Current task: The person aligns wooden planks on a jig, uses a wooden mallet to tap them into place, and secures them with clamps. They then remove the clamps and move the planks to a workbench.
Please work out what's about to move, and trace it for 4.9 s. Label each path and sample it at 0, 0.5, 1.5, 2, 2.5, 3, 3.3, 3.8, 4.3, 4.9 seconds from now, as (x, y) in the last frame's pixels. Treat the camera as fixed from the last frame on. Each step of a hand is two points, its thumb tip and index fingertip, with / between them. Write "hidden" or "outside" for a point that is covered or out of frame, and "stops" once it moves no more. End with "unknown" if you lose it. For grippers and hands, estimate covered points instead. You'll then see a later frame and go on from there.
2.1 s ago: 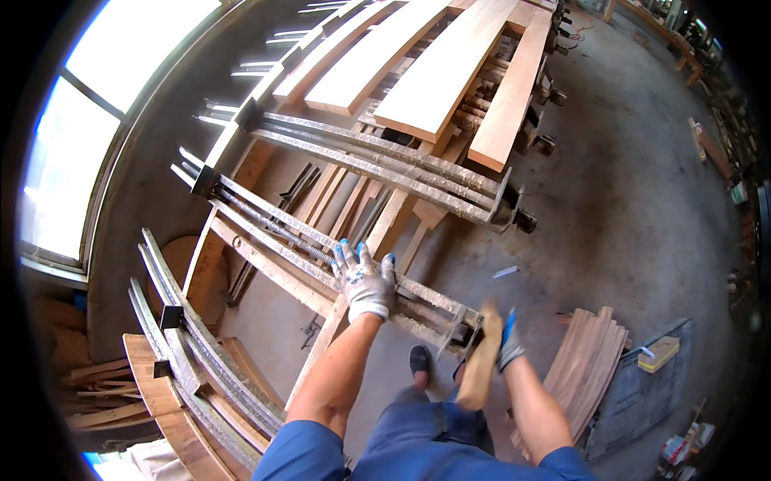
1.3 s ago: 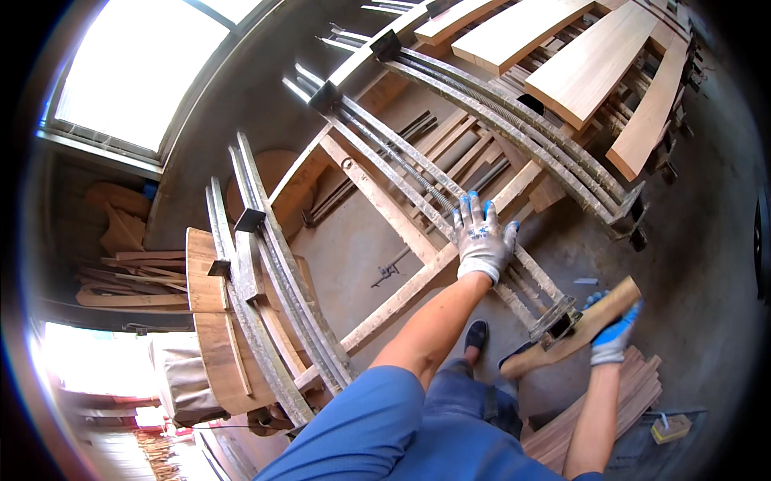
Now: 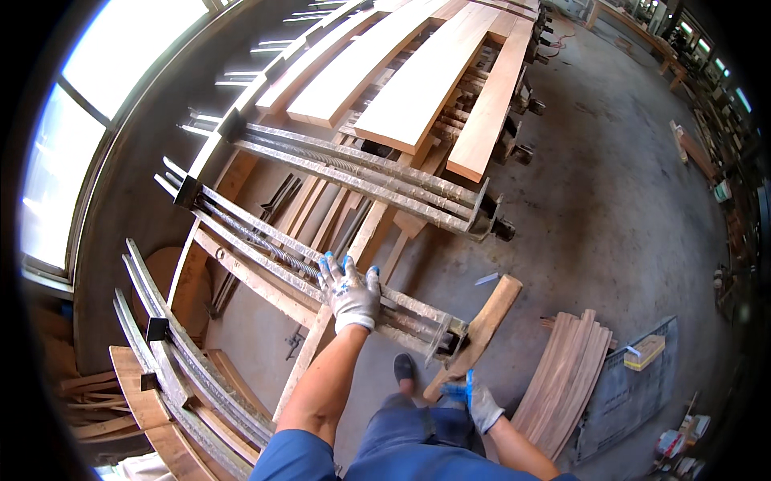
short wooden lever stick: (477, 338) (467, 333) (424, 330) hidden hidden hidden hidden hidden hidden hidden
left hand: (373, 272)/(347, 259) (369, 269)/(344, 256) (345, 261)/(324, 257) (569, 238)/(566, 214) (610, 180)/(601, 174) (588, 155)/(585, 156) (565, 153)/(560, 158) (594, 117)/(590, 119) (620, 86)/(617, 87) (633, 105)/(628, 106)
right hand: (475, 370)/(449, 383) (490, 315)/(462, 316) (547, 327)/(535, 335) (597, 360)/(590, 368) (593, 341)/(585, 347) (621, 274)/(617, 281) (663, 208)/(660, 209) (664, 185)/(662, 186) (652, 178)/(650, 184) (683, 154)/(681, 157)

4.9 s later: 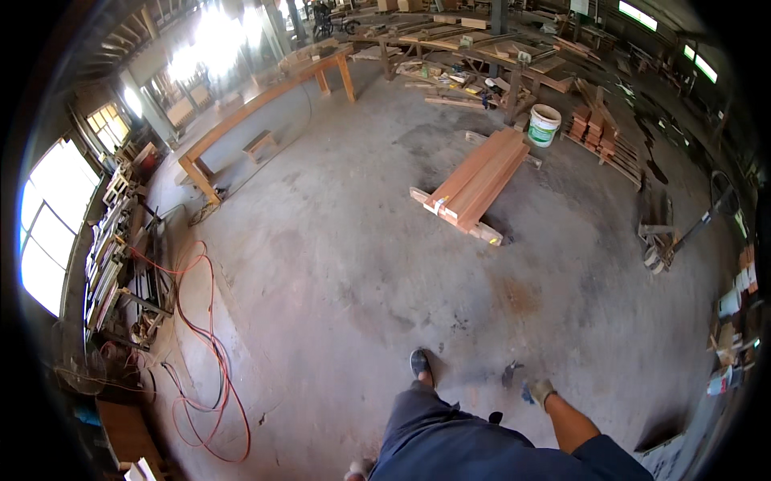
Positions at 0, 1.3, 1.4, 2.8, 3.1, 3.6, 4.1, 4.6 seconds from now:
long reddish wooden plank: (494, 182) (494, 182) (494, 182) (482, 191) (484, 191) (483, 179) (474, 171) (447, 169)
long reddish wooden plank: hidden hidden hidden hidden hidden (475, 194) (464, 209) (441, 207)
left hand: (375, 446)/(372, 450) (360, 245)/(358, 250) (366, 238)/(364, 243) (449, 240)/(450, 246) (450, 237)/(443, 230) (449, 241)/(444, 238) (456, 211)/(459, 223) (438, 218)/(438, 229)
right hand: (521, 380)/(520, 388) (479, 225)/(476, 239) (478, 227)/(474, 241) (465, 228)/(466, 239) (461, 232)/(463, 237) (461, 230)/(461, 241) (433, 275)/(431, 290) (399, 293)/(402, 312)

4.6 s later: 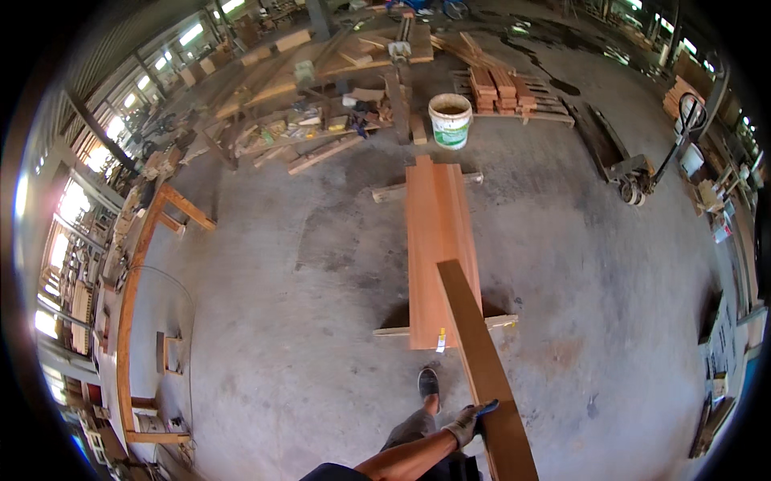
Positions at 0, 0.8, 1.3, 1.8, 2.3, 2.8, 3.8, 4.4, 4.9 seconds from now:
long reddish wooden plank: (487, 367) (252, 454) (237, 478) (217, 459) (189, 431) (162, 398) (143, 384) (154, 384) (154, 384)
long reddish wooden plank: (472, 370) (260, 472) outside (203, 465) (188, 438) (161, 407) (128, 386) (122, 375) (124, 376)
left hand: (493, 400)/(496, 405) (260, 467)/(266, 454) outside/(224, 471) (199, 470)/(196, 456) unknown
right hand: outside (506, 439)/(489, 406) (350, 405)/(332, 376) (215, 330)/(211, 317) (176, 318)/(174, 312) (168, 311)/(168, 307) (118, 319)/(113, 310) (127, 316)/(126, 303) (126, 320)/(129, 315)

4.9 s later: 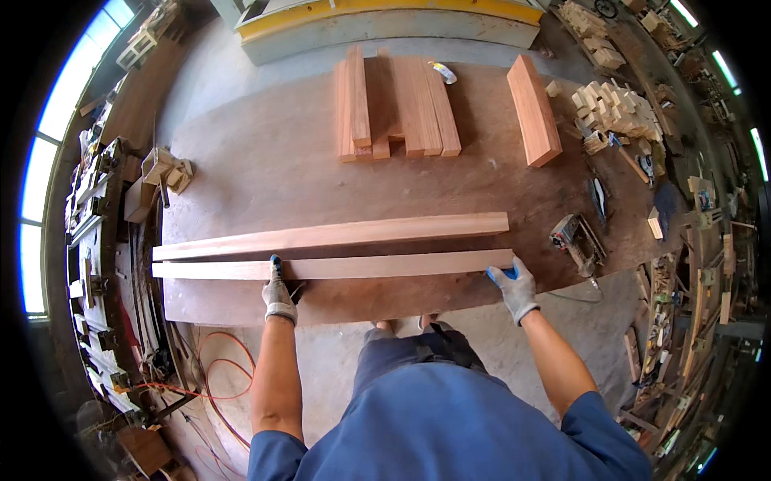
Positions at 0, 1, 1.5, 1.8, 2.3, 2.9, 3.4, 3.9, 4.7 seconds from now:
long reddish wooden plank: (334, 233) (334, 233) (334, 233) (334, 233) (334, 233) (328, 224) (339, 203) (324, 230) (317, 245)
long reddish wooden plank: (334, 267) (334, 298) (333, 291) (326, 286) (316, 286) stops
left hand: (275, 257)/(284, 268) (247, 309)/(272, 283) (251, 298)/(273, 280) (265, 290)/(284, 279) (302, 278)/(305, 298) (304, 272)/(307, 292) (302, 271)/(307, 291) (298, 274)/(303, 290) (334, 284)/(340, 234)
right hand: (492, 268)/(501, 258) (504, 305)/(510, 276) (503, 289)/(504, 267) (506, 279)/(502, 263) (511, 252)/(521, 266) (497, 227)/(497, 215) (502, 191)/(498, 201) (493, 240)/(502, 215) (490, 278)/(492, 231)

